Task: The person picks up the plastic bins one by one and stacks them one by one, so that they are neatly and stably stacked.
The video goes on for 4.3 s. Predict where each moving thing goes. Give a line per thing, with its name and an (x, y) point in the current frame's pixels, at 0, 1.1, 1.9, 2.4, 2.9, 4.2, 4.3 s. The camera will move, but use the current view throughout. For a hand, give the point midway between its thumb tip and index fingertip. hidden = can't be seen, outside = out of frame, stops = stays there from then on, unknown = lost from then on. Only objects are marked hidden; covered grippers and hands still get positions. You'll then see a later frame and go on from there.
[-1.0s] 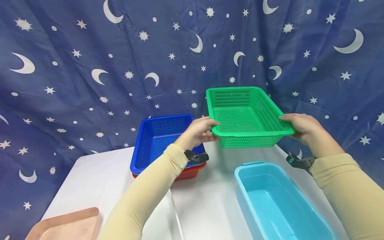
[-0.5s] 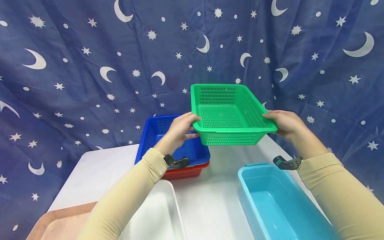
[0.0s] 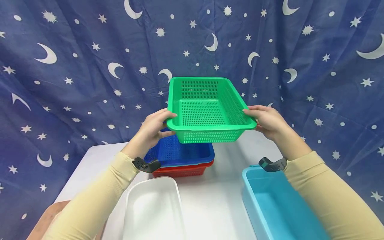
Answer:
green plastic basket: (207, 110) (174, 130) (172, 138) (170, 140) (167, 140) (151, 143) (151, 143)
left hand: (176, 112) (143, 130) (144, 143) (145, 145) (145, 145) (121, 152) (119, 153)
right hand: (243, 110) (207, 125) (207, 141) (206, 145) (206, 146) (162, 153) (154, 157)

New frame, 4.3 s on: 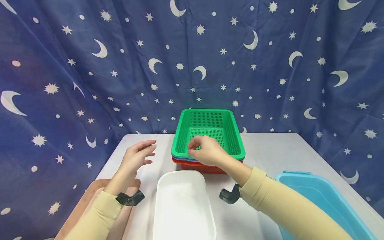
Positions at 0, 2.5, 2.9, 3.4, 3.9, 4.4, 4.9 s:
pink plastic tray: (94, 212) (104, 213) (109, 194) (140, 170) (168, 147) (194, 137) (203, 133)
right hand: (188, 151) (135, 191) (141, 169) (162, 148) (185, 130) (210, 122) (223, 121)

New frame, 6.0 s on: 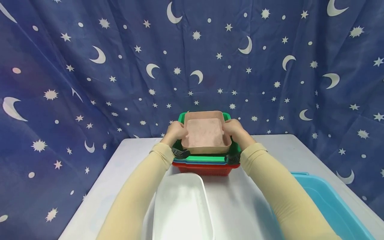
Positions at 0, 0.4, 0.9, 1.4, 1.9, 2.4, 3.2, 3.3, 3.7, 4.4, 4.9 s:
pink plastic tray: (205, 133) (204, 134) (203, 138) (205, 138) (205, 139) stops
left hand: (183, 132) (191, 124) (195, 126) (195, 124) (198, 124) (195, 128) (174, 149) (169, 154) (158, 176) (157, 199) (159, 195)
right hand: (222, 128) (218, 128) (213, 136) (213, 135) (211, 130) (208, 130) (204, 162) (205, 168) (204, 187) (202, 195) (204, 193)

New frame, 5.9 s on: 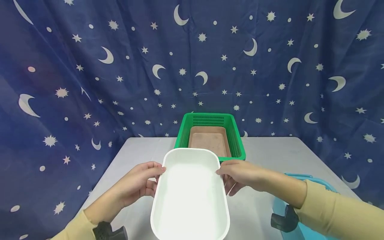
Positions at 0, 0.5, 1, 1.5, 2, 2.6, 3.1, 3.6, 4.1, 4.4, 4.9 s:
white plastic bin: (191, 195) (197, 174) (209, 145) (214, 128) (214, 119) (211, 122) (209, 129) (208, 132) (209, 135) (209, 136) (208, 139)
left hand: (165, 172) (173, 151) (183, 132) (190, 120) (193, 112) (193, 115) (193, 125) (191, 127) (191, 132) (189, 135) (190, 137)
right hand: (217, 176) (223, 155) (230, 132) (232, 115) (233, 108) (228, 115) (226, 121) (221, 125) (221, 127) (221, 129) (221, 131)

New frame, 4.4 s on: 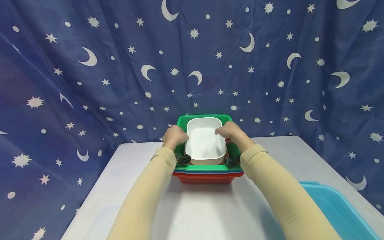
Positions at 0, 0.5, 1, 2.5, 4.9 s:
light blue plastic tub: (325, 213) (325, 213) (325, 213) (325, 213) (328, 220)
left hand: (184, 140) (186, 142) (186, 142) (232, 161) (292, 222)
right hand: (219, 132) (218, 135) (217, 134) (266, 143) (357, 209)

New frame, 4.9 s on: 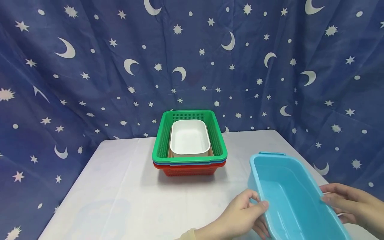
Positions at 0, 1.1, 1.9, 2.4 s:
light blue plastic tub: (293, 199) (261, 171) (216, 147) (198, 136)
left hand: (265, 204) (224, 164) (184, 142) (171, 132)
right hand: (319, 191) (288, 155) (244, 136) (225, 126)

